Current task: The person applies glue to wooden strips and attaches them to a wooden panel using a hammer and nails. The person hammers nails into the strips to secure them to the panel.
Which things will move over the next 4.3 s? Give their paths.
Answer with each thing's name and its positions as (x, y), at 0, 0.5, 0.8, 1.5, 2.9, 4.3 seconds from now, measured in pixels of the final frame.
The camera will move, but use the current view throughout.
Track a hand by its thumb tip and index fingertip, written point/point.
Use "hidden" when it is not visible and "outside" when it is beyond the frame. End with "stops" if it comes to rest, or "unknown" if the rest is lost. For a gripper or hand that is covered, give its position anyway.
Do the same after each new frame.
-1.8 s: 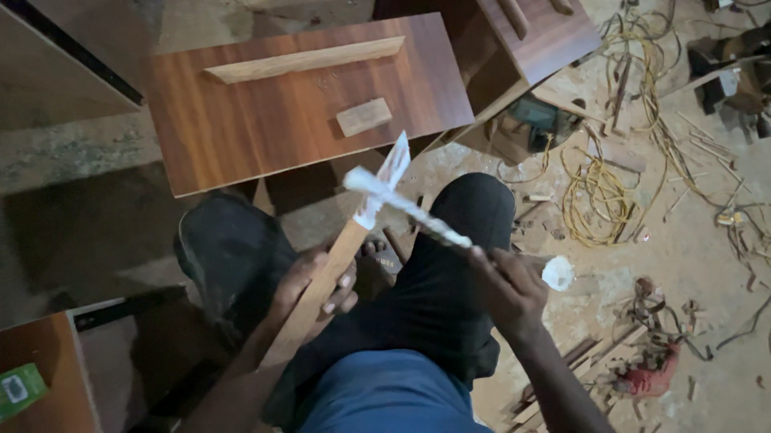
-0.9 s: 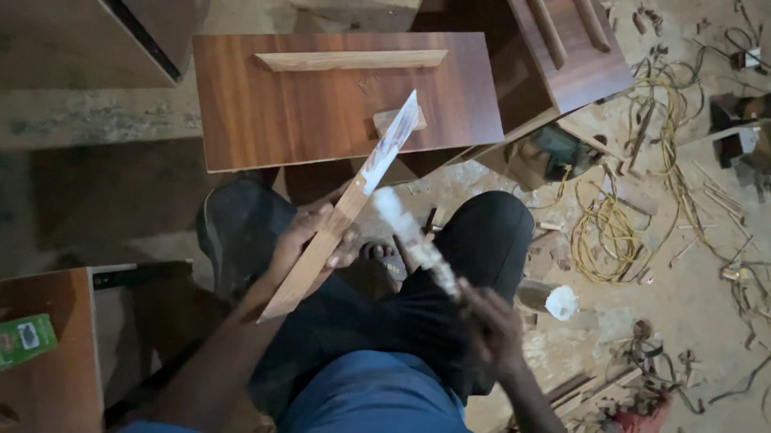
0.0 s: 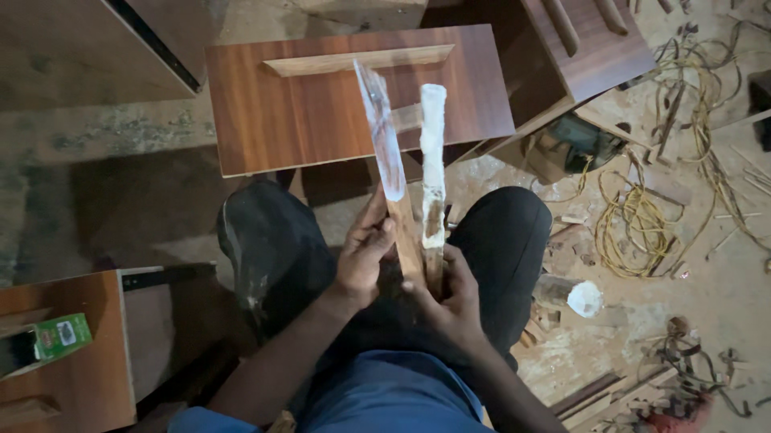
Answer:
wooden strip with angled ends: (396, 198) (368, 224) (319, 234) (296, 238) (284, 205) (294, 195)
glue-coated spreader stick: (434, 229) (414, 245) (398, 260) (410, 250) (341, 330) (328, 363)
left hand: (386, 221)/(387, 178) (322, 131)/(316, 96) (300, 118)/(316, 111) (318, 113)/(333, 120) (288, 95)/(300, 107) (281, 86)/(294, 94)
right hand: (408, 284)/(425, 250) (394, 313)/(400, 275) (411, 296)/(398, 279) (450, 272)/(434, 244) (383, 325)/(369, 313) (380, 365)/(350, 337)

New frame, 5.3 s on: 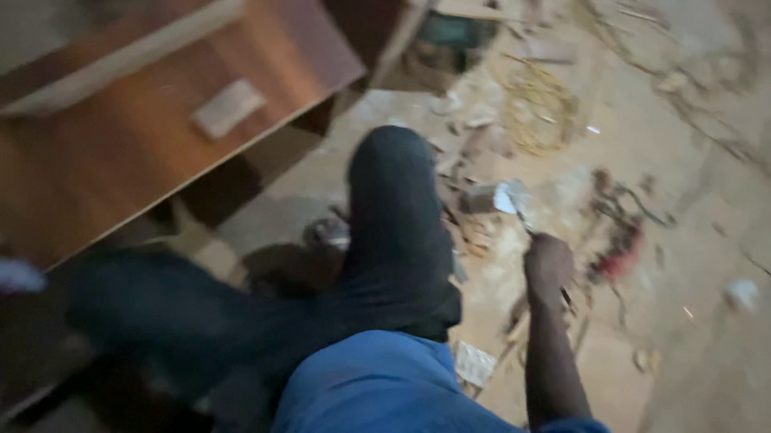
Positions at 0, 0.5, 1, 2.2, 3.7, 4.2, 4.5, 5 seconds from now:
wooden strip with angled ends: (14, 277) (75, 215) (155, 225) (153, 162) (209, 126) (217, 126) stops
glue-coated spreader stick: (535, 243) (533, 267) stops
small wooden block: (229, 108) (229, 108) (229, 108) (273, 131) (301, 111) stops
left hand: (96, 84)/(83, 72) (168, 160)/(147, 118) (267, 208)/(258, 162) (191, 150)/(174, 117) (250, 119)/(247, 90) (246, 124)/(256, 94) stops
right hand: (536, 243)/(535, 240) (483, 188)/(491, 170) (276, 203)/(265, 148) (284, 154)/(263, 134) (313, 128)/(304, 119) (323, 133)/(306, 118) (318, 129)/(306, 120) (314, 126)/(305, 118)

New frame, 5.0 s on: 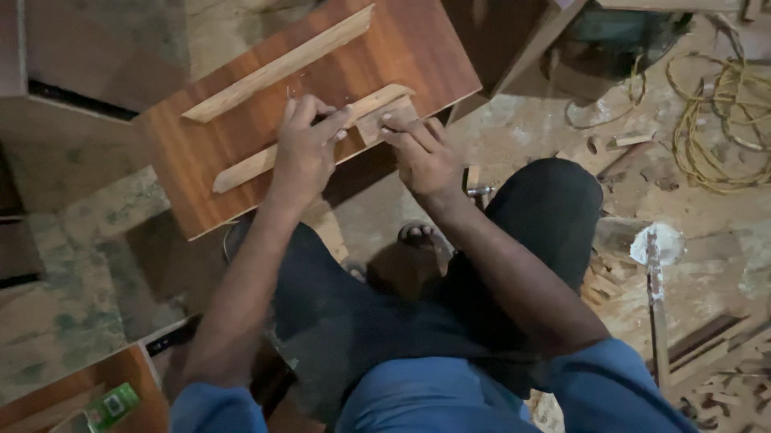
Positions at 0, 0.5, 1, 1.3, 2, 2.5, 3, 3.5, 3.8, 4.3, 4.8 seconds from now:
wooden strip with angled ends: (311, 137) (325, 135) (328, 134) (325, 133) (320, 136) (306, 144) (309, 145) (314, 144) stops
left hand: (338, 132)/(350, 111) (341, 134)/(355, 119) (348, 131)/(359, 117) (350, 131)/(360, 114) (343, 128)/(353, 117) (369, 141)/(367, 114) (379, 144)/(370, 117) (384, 143)/(377, 114) (385, 143)/(377, 115) (392, 144)/(383, 119) (391, 146)/(381, 118)
right hand: (394, 140)/(385, 133) (397, 140)/(386, 140) (394, 137)/(389, 141) (394, 137)/(391, 141) (384, 139)/(377, 138) (418, 129)/(404, 115) (562, 241)/(564, 232) (496, 296)/(496, 291) stops

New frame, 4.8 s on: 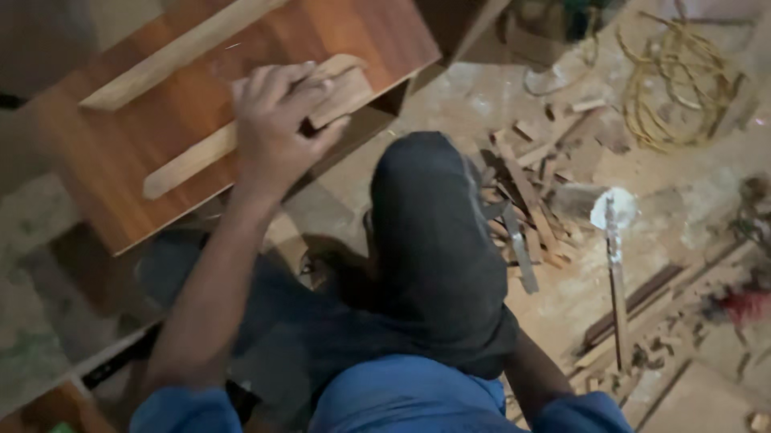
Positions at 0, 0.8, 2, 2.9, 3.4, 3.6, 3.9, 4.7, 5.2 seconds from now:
wooden strip with angled ends: (253, 125) (245, 125) (276, 116) (254, 118) stops
wooden-handled hammer: hidden (551, 174) (504, 200) (470, 193) (470, 193) (466, 195) (469, 194) (474, 191) (487, 172)
left hand: (338, 125)/(323, 92) (331, 118)/(313, 85) (357, 126)/(336, 84) (232, 48)/(224, 39) (226, 49)/(220, 41) (226, 46)/(232, 32) (235, 45)/(237, 33) (311, 45)/(315, 42) (318, 54)/(315, 33)
right hand: (455, 272)/(457, 268) (521, 225)/(526, 229) (495, 242)/(512, 245) (480, 236)/(498, 235) (482, 236)/(497, 237) (480, 237)/(496, 238) (484, 235)/(498, 235) (483, 233)/(496, 234) (486, 225)/(494, 226)

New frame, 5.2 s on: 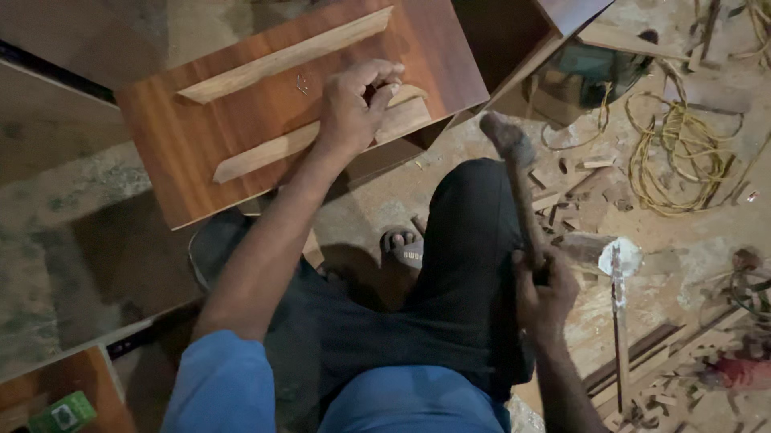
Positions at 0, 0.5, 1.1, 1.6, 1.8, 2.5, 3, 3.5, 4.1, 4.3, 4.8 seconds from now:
small wooden block: (402, 119) (402, 119) (402, 119) (402, 119) (402, 119) (402, 119) (400, 173) (399, 198) (419, 131) (406, 112) (401, 112)
wooden-handled hammer: (524, 204) (486, 146) (465, 139) (482, 112) (466, 135) (541, 124) (547, 154) (545, 140) (539, 147) stops
left hand: (394, 86)/(397, 68) (389, 95)/(394, 65) (379, 92)/(381, 56) (387, 89)/(381, 54) (387, 89)/(377, 54) (381, 84)/(371, 44) (426, 209)/(424, 203) (413, 209)/(399, 195) (411, 140)/(411, 122) (407, 138)/(404, 109) (400, 137)/(395, 108)
right hand: (519, 252)/(527, 254) (524, 227)/(522, 204) (507, 207)/(514, 171) (516, 195)/(528, 159) (510, 211)/(518, 167) (544, 219)/(565, 178) (534, 233)/(551, 196) (537, 224)/(548, 189) (534, 228)/(547, 191) (534, 227)/(551, 187) (537, 232)/(549, 195)

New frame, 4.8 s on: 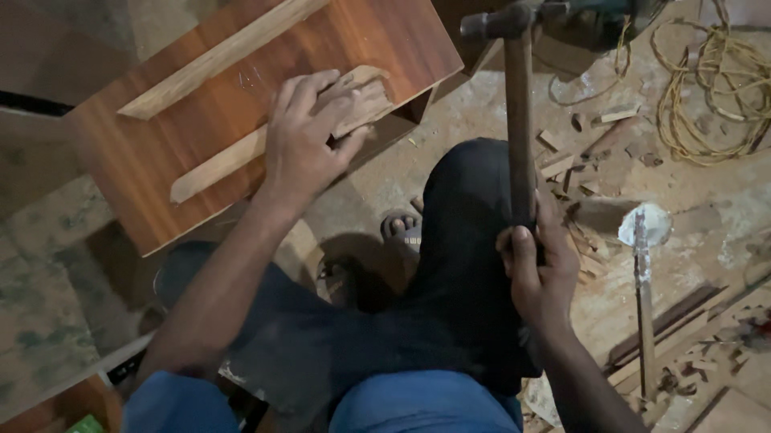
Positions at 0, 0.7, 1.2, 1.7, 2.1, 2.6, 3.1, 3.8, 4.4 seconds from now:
small wooden block: (361, 107) (345, 113) (321, 117) (306, 121) (314, 119) (326, 117) (322, 137) (300, 132) (327, 116)
wooden-handled hammer: (520, 132) (516, 134) (441, 129) (462, 114) (445, 111) (464, 113) (484, 125) (476, 118) (443, 140)
left hand: (363, 136)/(351, 105) (362, 136)/(350, 107) (366, 140)/(349, 111) (367, 137)/(348, 111) (369, 138)/(348, 112) (370, 139)/(349, 107) (387, 134)/(370, 105) (364, 141)/(338, 112) (362, 136)/(344, 105)
right hand: (521, 229)/(534, 186) (516, 229)/(527, 188) (496, 210)/(495, 160) (508, 212)/(501, 169) (500, 212)/(496, 162) (507, 221)/(504, 169) (516, 213)/(517, 171) (514, 226)/(523, 186) (495, 221)/(496, 178)

